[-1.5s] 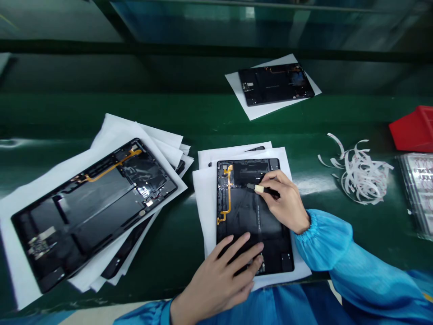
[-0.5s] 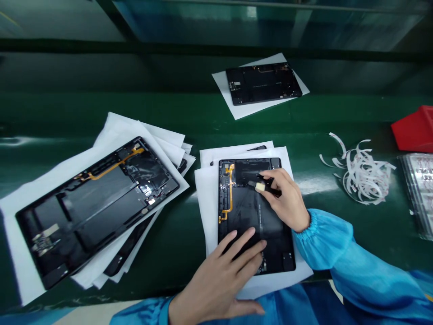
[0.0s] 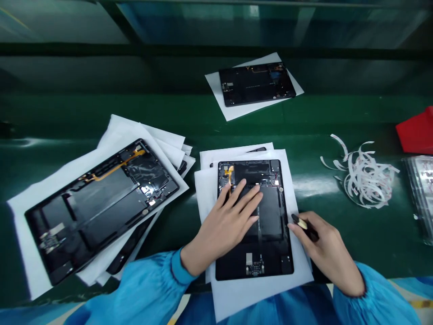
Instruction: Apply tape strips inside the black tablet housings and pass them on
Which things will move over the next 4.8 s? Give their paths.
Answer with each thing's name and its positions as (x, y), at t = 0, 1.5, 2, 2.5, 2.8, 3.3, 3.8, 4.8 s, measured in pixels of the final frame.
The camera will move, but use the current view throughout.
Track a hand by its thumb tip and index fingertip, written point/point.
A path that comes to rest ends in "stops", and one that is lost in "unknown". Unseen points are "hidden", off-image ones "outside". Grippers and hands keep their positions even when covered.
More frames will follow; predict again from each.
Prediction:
black tweezers: (304, 227) (308, 148) (283, 82) (332, 200) (314, 200) (313, 196) (311, 195) (304, 197)
black tablet housing: (254, 219) (264, 161) (245, 77) (238, 70) stops
black tablet housing: (257, 84) (234, 20) (234, 206) (234, 206) (246, 225) stops
white protective sheet: (252, 227) (264, 182) (245, 87) (236, 78) stops
white protective sheet: (254, 87) (231, 61) (237, 205) (237, 205) (252, 226) stops
left hand: (256, 220)/(263, 196) (194, 10)/(201, 14) unknown
right hand: (291, 222)/(294, 221) (299, 142)/(297, 134) (274, 78)/(276, 80) (320, 190)/(306, 202) (290, 196)/(292, 197) (292, 191)/(293, 194) (290, 190)/(290, 194) (284, 193)/(282, 197)

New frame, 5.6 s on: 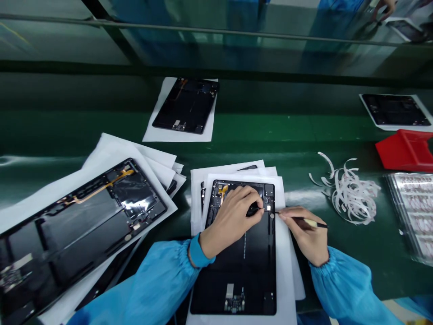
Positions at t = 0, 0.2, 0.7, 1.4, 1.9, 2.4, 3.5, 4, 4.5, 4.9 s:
black tweezers: (301, 219) (311, 210) (264, 244) outside (288, 254) (376, 204) (265, 214) (264, 213) (261, 214) (262, 211)
black tablet housing: (237, 248) (237, 248) (240, 245) (240, 245) (240, 245) (240, 245) (248, 233) stops
white protective sheet: (242, 250) (241, 252) (244, 251) (244, 251) (244, 251) (244, 251) (247, 243) stops
white tape backing strip: hidden hidden hidden (247, 277) (261, 256) (365, 194) hidden hidden hidden hidden
left hand: (260, 209)/(260, 210) (252, 203)/(253, 199) (236, 273)/(247, 273) (248, 291)/(262, 289) outside/(232, 318) unknown
right hand: (285, 214)/(284, 217) (301, 203)/(282, 206) (246, 236)/(248, 244) (278, 319)/(250, 281) (283, 248)/(266, 242) (380, 206)/(369, 193) (248, 217)/(250, 218) (248, 216)/(249, 215) (255, 210)/(250, 214) (255, 207)/(249, 211)

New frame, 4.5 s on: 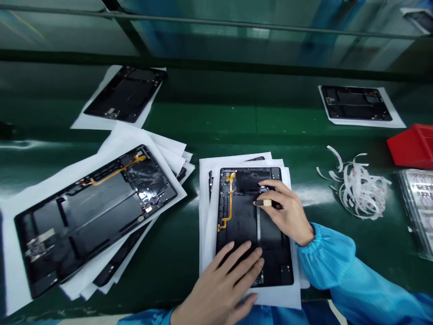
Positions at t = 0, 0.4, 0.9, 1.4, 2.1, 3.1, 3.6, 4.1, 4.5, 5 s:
black tweezers: (269, 204) (269, 201) (267, 200) (303, 209) (321, 224) (328, 191) (297, 194) (299, 193) (299, 192) (291, 194)
black tablet housing: (253, 227) (254, 227) (253, 226) (253, 228) (266, 224) (215, 81) stops
black tablet housing: hidden hidden hidden hidden (214, 223) (248, 233) stops
white protective sheet: (252, 233) (253, 234) (252, 234) (252, 236) (268, 236) (220, 94) stops
left hand: (258, 291)/(264, 263) (257, 289)/(265, 263) (260, 304)/(263, 260) (263, 235)/(257, 213) (207, 231)/(209, 231) (248, 204)/(252, 189) (262, 190)/(262, 193) (256, 196)/(258, 199) stops
right hand: (262, 200)/(258, 203) (262, 198)/(256, 200) (262, 197)/(256, 195) (287, 203)/(286, 203) (299, 211)/(312, 227) (309, 176)/(290, 192) (280, 193)/(280, 194) (282, 190)/(284, 192) (280, 190)/(282, 191) (274, 194)/(274, 196)

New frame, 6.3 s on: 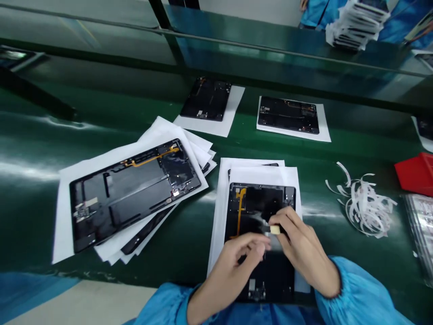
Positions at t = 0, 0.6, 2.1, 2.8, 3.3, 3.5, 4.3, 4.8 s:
black tweezers: (279, 230) (307, 233) (330, 241) (298, 123) (328, 214) (311, 206) (311, 213) (306, 211)
black tablet housing: (260, 242) (260, 251) (282, 232) (267, 113) (271, 110) stops
black tablet housing: (288, 115) (288, 115) (277, 90) (235, 223) (235, 223) (251, 231) stops
white protective sheet: (261, 229) (261, 229) (274, 216) (274, 104) (279, 105) stops
white protective sheet: (293, 119) (293, 119) (278, 107) (240, 221) (240, 221) (256, 230) stops
left hand: (261, 244)/(269, 246) (232, 232)/(237, 225) (259, 68)/(261, 75) (241, 236)/(233, 220) (251, 277)/(249, 287) (277, 204)/(282, 193) (274, 201)/(274, 204) (273, 200)/(277, 201)
right hand: (278, 224)/(265, 222) (296, 228)/(290, 227) (313, 229)/(302, 223) (289, 119)/(290, 124) (315, 208)/(306, 209) (296, 204)/(297, 204) (293, 206)/(292, 208) (288, 204)/(287, 206)

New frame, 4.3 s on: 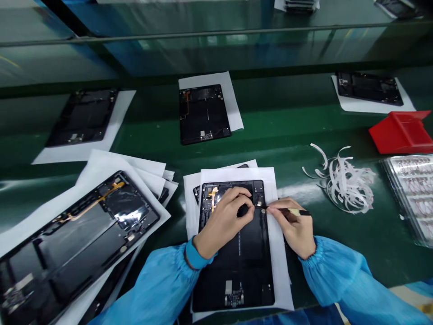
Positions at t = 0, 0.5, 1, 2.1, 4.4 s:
black tweezers: (290, 211) (283, 211) (294, 202) outside (398, 202)
white tape backing strip: hidden hidden hidden (239, 287) (372, 189)
left hand: (251, 207)/(252, 210) (250, 206)/(253, 207) (252, 206)/(258, 205) (240, 304)/(248, 306) unknown
right hand: (271, 207)/(269, 212) (265, 208)/(262, 211) (288, 197)/(279, 204) outside/(240, 300) (369, 196)/(368, 193)

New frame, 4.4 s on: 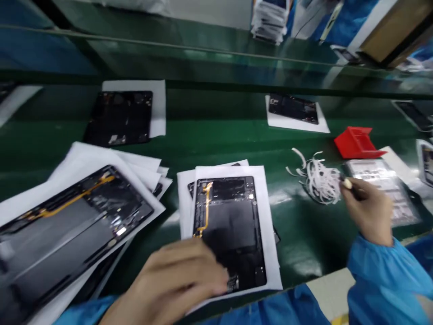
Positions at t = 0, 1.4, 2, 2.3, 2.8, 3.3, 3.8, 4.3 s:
black tweezers: (353, 188) (243, 206) (241, 209) (240, 209) (239, 207) (241, 206) (243, 206) (270, 218)
right hand: (334, 184)/(334, 184) (230, 209)/(231, 208) (235, 208)/(229, 209) (236, 208)/(228, 208) (240, 206)/(231, 207) (242, 206)/(230, 206) (239, 199)/(233, 192) (266, 213)/(263, 211)

